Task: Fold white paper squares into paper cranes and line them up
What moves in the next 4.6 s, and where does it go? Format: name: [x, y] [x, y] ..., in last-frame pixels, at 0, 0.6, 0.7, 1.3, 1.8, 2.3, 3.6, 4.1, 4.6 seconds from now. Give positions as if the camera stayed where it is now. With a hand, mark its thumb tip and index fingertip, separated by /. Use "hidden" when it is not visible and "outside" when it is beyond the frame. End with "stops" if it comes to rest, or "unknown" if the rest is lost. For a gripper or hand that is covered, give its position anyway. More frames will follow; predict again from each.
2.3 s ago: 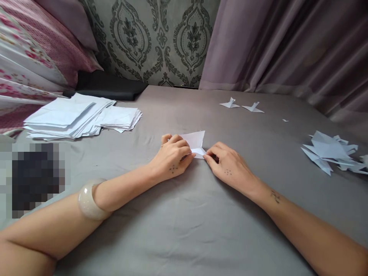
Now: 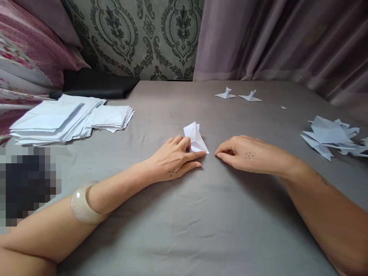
white folded paper crane: [196, 139] [191, 138] [189, 128] [193, 141] [189, 128] [190, 140] [191, 137] [195, 138] [195, 139]
left hand: [200, 166]/[205, 154] [191, 149]/[190, 141] [187, 143]/[182, 127] [187, 152]/[189, 149] [179, 141]/[186, 140] [189, 155]/[183, 156] [185, 143]/[183, 140] [192, 155]/[195, 154] [199, 164]/[204, 152]
right hand: [220, 151]/[228, 160] [203, 147]/[203, 150] [208, 142]/[204, 146] [204, 151]/[203, 151] [214, 138]/[207, 140] [205, 153]/[204, 153] [205, 156]/[197, 155] [212, 165]/[202, 167] [220, 148]/[222, 154]

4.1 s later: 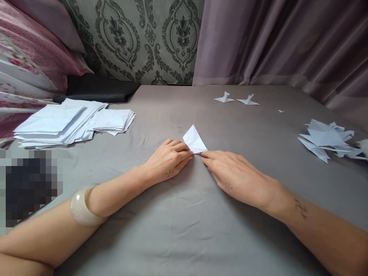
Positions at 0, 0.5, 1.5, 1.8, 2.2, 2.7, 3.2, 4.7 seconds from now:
left hand: [191, 157]/[194, 156] [198, 166]/[203, 154] [189, 153]/[188, 154] [188, 147]/[192, 143] [189, 147]/[188, 151] [189, 146]/[191, 142] [178, 146]/[179, 142] [187, 154]/[194, 154]
right hand: [211, 168]/[201, 169] [218, 150]/[221, 156] [202, 153]/[202, 156] [202, 150]/[202, 149] [201, 151]/[200, 152] [204, 150]/[198, 153] [209, 160]/[197, 159] [205, 148]/[206, 148]

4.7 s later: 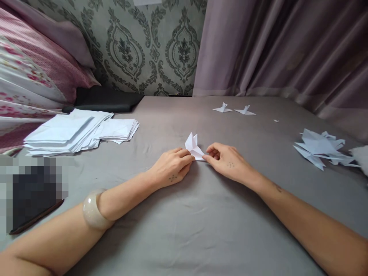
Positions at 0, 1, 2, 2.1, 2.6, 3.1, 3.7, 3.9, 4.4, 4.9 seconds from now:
white folded paper crane: [194, 148] [208, 171] [191, 149] [192, 150] [192, 152] [192, 155] [192, 157] [192, 162] [190, 161] [192, 166]
left hand: [190, 162]/[196, 162] [198, 163]/[200, 166] [185, 152]/[185, 141] [187, 154]/[187, 145] [188, 154]/[188, 148] [188, 155]/[188, 150] [191, 157]/[189, 156] [192, 160]/[188, 159] [190, 158]/[185, 148] [198, 171]/[196, 159]
right hand: [207, 156]/[208, 155] [199, 141]/[201, 141] [201, 149]/[200, 144] [201, 149]/[200, 143] [199, 153]/[198, 145] [197, 153]/[197, 149] [194, 157]/[194, 154] [194, 157]/[192, 154] [190, 161]/[190, 153] [193, 156]/[198, 148]

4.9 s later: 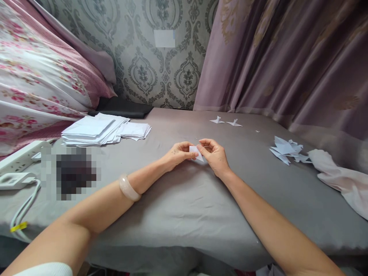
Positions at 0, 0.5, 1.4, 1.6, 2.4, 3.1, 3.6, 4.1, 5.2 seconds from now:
white folded paper crane: [196, 153] [196, 143] [198, 138] [200, 138] [199, 140] [197, 146] stops
left hand: [201, 155]/[198, 150] [196, 145]/[188, 145] [198, 137]/[195, 142] [202, 138]/[198, 143] [200, 141]/[199, 145] [194, 143]/[197, 147] [193, 149]/[195, 149] [193, 146]/[193, 148] [191, 149]/[195, 151]
right hand: [198, 145]/[200, 142] [195, 143]/[192, 144] [201, 130]/[197, 140] [201, 136]/[200, 142] [200, 140]/[197, 142] [202, 144]/[196, 148] [200, 151]/[197, 150] [199, 146]/[199, 150] [200, 146]/[194, 147]

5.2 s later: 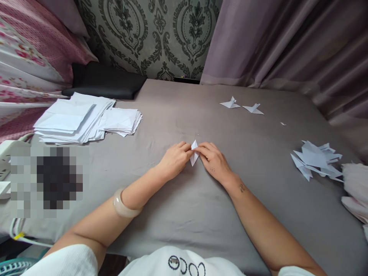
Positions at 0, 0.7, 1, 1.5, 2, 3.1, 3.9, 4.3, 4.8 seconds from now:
white folded paper crane: [194, 153] [193, 153] [193, 153] [195, 154] [198, 144] [194, 156] stops
left hand: [189, 154]/[194, 155] [189, 151]/[188, 153] [190, 152]/[189, 153] [192, 151]/[191, 151] [199, 150]/[196, 141] [185, 159]/[192, 155] [190, 152]/[189, 154] [190, 152]/[189, 154] [192, 152]/[197, 154]
right hand: [199, 152]/[192, 150] [204, 156]/[197, 157] [199, 153]/[199, 152] [200, 153]/[198, 144] [200, 148]/[198, 147] [203, 160]/[197, 156] [199, 153]/[201, 157] [199, 153]/[201, 158] [199, 154]/[195, 153]

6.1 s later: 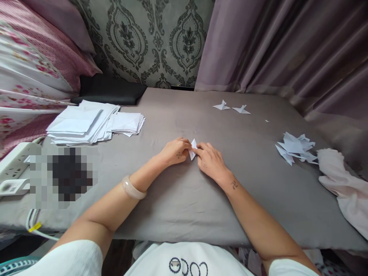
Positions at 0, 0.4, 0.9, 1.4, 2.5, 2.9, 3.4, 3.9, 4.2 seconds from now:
white folded paper crane: [193, 150] [194, 148] [199, 137] [202, 139] [200, 145] stops
left hand: [185, 150]/[193, 152] [191, 146]/[190, 145] [195, 141]/[194, 141] [197, 146]/[197, 137] [200, 147]/[197, 146] [200, 147]/[197, 146] [200, 148]/[196, 146] [200, 145]/[200, 143] [200, 146]/[198, 146]
right hand: [200, 155]/[192, 153] [203, 151]/[199, 149] [208, 146]/[206, 141] [206, 143]/[205, 145] [204, 147]/[201, 148] [200, 149]/[200, 149] stops

